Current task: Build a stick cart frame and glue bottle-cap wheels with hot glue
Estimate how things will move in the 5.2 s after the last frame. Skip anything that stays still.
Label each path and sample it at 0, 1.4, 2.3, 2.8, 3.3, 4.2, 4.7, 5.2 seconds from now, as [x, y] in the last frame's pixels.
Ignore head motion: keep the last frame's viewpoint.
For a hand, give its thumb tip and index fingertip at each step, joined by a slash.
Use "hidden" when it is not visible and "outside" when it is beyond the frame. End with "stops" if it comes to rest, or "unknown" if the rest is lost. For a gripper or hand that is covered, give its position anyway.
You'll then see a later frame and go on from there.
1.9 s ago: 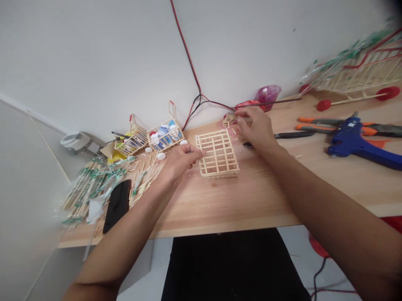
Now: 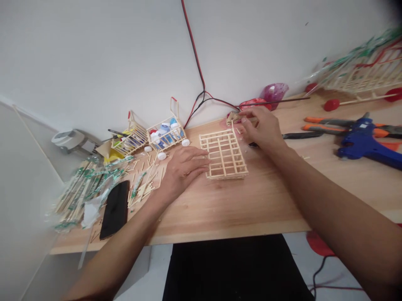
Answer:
left hand: [209, 169]/[213, 163] [204, 163]/[213, 159] [207, 165]/[215, 161] [206, 166]/[215, 161] [206, 167]/[216, 163] [202, 164]/[213, 155] [202, 166]/[214, 158] [205, 166]/[215, 159]

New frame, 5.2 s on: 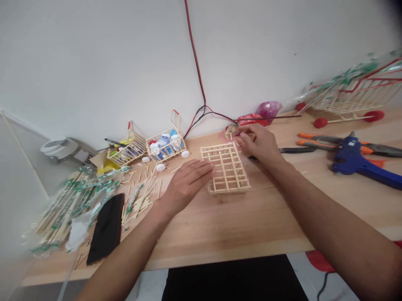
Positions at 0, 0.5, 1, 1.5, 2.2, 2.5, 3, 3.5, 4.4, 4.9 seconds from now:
left hand: [208, 180]/[218, 174] [204, 178]/[217, 170] [205, 178]/[218, 171] [203, 177]/[217, 168] [204, 176]/[216, 168] [202, 175]/[216, 167] [202, 180]/[215, 172] [205, 182]/[216, 174] [205, 183]/[217, 178] [208, 189]/[218, 187]

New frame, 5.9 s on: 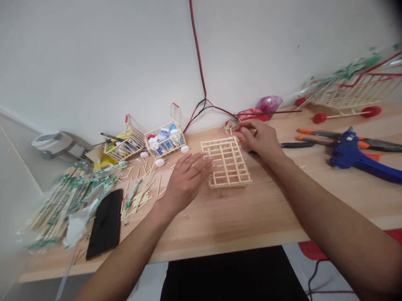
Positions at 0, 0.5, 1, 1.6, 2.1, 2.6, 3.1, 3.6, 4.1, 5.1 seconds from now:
blue hot glue gun: [352, 154] [352, 154] [352, 154] [352, 154] [356, 157] [320, 164] [268, 175] [269, 178] [253, 175] [247, 175]
left hand: [204, 176]/[217, 167] [205, 176]/[217, 167] [193, 170]/[211, 157] [189, 166]/[204, 155] [191, 165]/[205, 155] [194, 165]/[205, 155] [196, 166]/[212, 160] [199, 165]/[214, 159] [199, 167]/[212, 162] [200, 166]/[212, 162]
right hand: [243, 130]/[238, 126] [243, 130]/[238, 126] [243, 131]/[238, 127] [271, 111]/[263, 105] [359, 168]/[363, 161] unknown

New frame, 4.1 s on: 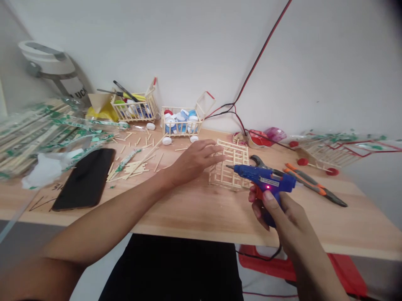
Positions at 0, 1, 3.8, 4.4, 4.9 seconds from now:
blue hot glue gun: [266, 181] [262, 180] [262, 180] [269, 179] [291, 178]
right hand: [262, 191]/[252, 192] [259, 188]/[253, 200] [254, 190]/[257, 201] [262, 188]/[255, 193] [297, 185]/[281, 192]

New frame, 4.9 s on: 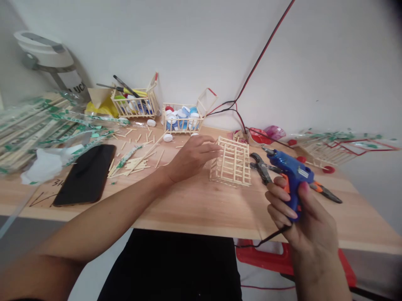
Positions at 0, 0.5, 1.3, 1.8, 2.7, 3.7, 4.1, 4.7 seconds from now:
blue hot glue gun: [291, 174] [270, 177] [318, 170] [307, 167] [303, 169] [322, 189] [313, 188] [308, 192]
left hand: [211, 154]/[223, 155] [211, 155]/[220, 156] [212, 157]/[224, 160] [216, 160]/[225, 161] [215, 160]/[227, 162] [207, 152]/[221, 153] [207, 153]/[218, 155] [203, 149]/[213, 152]
right hand: [297, 181]/[281, 188] [265, 184]/[256, 190] [320, 170]/[305, 171] [316, 172]/[298, 167] [313, 175]/[293, 169] [313, 194]/[322, 186] [307, 199]/[324, 190] [238, 185]/[230, 168]

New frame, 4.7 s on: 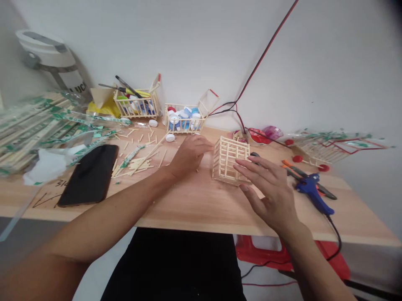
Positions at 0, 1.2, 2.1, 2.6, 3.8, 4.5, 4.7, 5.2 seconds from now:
right hand: [241, 182]/[234, 166] [234, 186]/[225, 171] [233, 186]/[224, 172] [234, 186]/[225, 172] [235, 192]/[226, 174] [237, 176]/[229, 157] [256, 176]/[247, 153] [246, 185]/[236, 166]

